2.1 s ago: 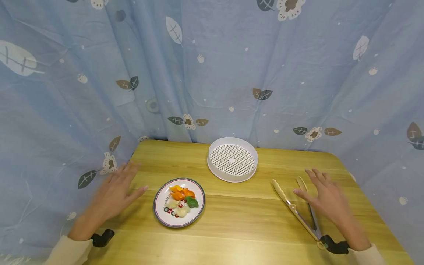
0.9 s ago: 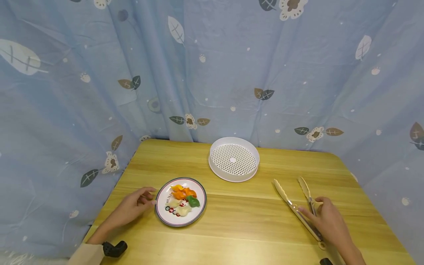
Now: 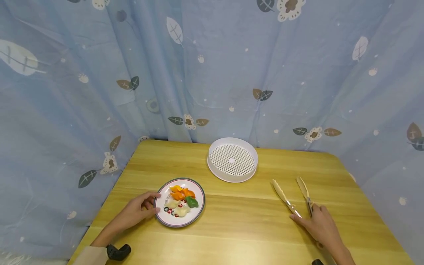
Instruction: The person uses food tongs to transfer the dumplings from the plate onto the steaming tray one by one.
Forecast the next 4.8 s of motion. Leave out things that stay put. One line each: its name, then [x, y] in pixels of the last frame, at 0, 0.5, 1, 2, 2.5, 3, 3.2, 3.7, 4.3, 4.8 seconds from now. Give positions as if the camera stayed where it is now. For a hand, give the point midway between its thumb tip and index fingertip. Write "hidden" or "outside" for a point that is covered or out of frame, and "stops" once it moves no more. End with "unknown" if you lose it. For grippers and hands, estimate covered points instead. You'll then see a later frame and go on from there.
metal tongs with cream tips: [300, 207] [302, 203] [305, 203] [294, 194] [282, 192] [275, 190] [272, 190] [263, 189] [248, 191] [233, 200]
right hand: [301, 211] [305, 205] [306, 205] [292, 195] [279, 195] [272, 191] [269, 191] [259, 190] [246, 193] [232, 201]

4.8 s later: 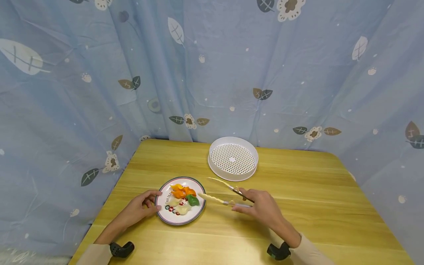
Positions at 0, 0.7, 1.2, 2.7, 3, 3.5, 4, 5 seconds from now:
metal tongs with cream tips: [234, 198] [226, 206] [224, 205] [246, 174] [251, 167] [255, 160] stops
green dumpling: [193, 200] [193, 200] [192, 199] [217, 159] [224, 152] [233, 148] [236, 147] [238, 147]
right hand: [233, 199] [225, 207] [222, 207] [248, 177] [253, 173] [258, 163] [257, 159] [257, 159]

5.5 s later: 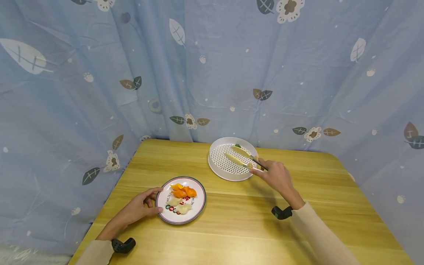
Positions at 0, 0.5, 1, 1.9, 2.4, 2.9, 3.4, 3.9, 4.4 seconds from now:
metal tongs with cream tips: [250, 162] [243, 173] [232, 181] [221, 196] [219, 197] [220, 196] [224, 190] [232, 181] [243, 171]
orange dumpling: [191, 191] [191, 191] [191, 191] [191, 191] [191, 191] [192, 189] [195, 181] [205, 169] [216, 156]
right hand: [252, 165] [241, 175] [232, 184] [221, 198] [219, 200] [220, 199] [225, 193] [233, 184] [243, 173]

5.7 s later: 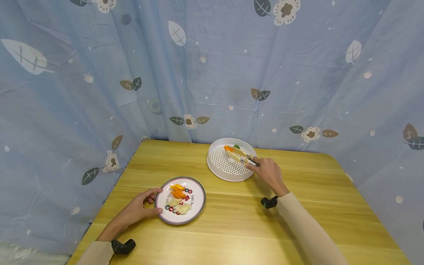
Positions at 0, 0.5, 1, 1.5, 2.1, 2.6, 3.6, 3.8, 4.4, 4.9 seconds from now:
metal tongs with cream tips: [247, 159] [246, 157] [246, 156] [247, 156] [238, 163] [224, 174] [210, 190] [208, 192] [211, 190] [207, 189]
right hand: [247, 162] [246, 160] [246, 160] [246, 159] [237, 166] [224, 177] [210, 194] stops

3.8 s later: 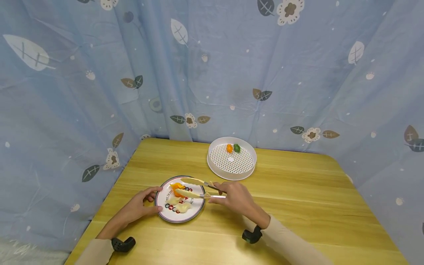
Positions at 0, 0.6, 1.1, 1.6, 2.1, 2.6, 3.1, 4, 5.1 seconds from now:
metal tongs with cream tips: [208, 191] [211, 189] [207, 188] [205, 188] [205, 188] [214, 181] [222, 177] [242, 161] [243, 159]
yellow dumpling: [176, 186] [176, 186] [176, 186] [175, 184] [176, 182] [184, 172] [191, 167] [218, 148] [222, 153]
right hand: [208, 193] [210, 192] [207, 191] [206, 191] [206, 190] [216, 183] [222, 180] [241, 163] [244, 162]

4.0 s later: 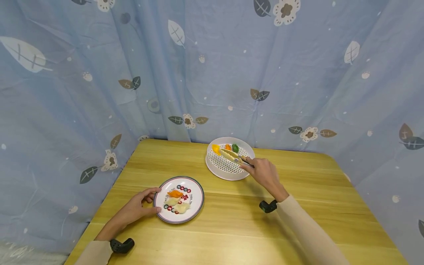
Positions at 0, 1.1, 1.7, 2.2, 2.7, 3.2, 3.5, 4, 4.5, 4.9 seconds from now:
metal tongs with cream tips: [240, 160] [242, 159] [240, 166] [232, 182] [223, 193] [215, 196] [212, 196] [206, 195] [205, 195] [210, 191]
orange dumpling: [176, 194] [176, 194] [176, 194] [176, 194] [176, 194] [176, 194] [176, 194] [176, 194] [175, 191] [180, 185]
right hand: [239, 163] [242, 162] [239, 168] [233, 184] [225, 197] [216, 199] [212, 198] [207, 197] [204, 197] [209, 194]

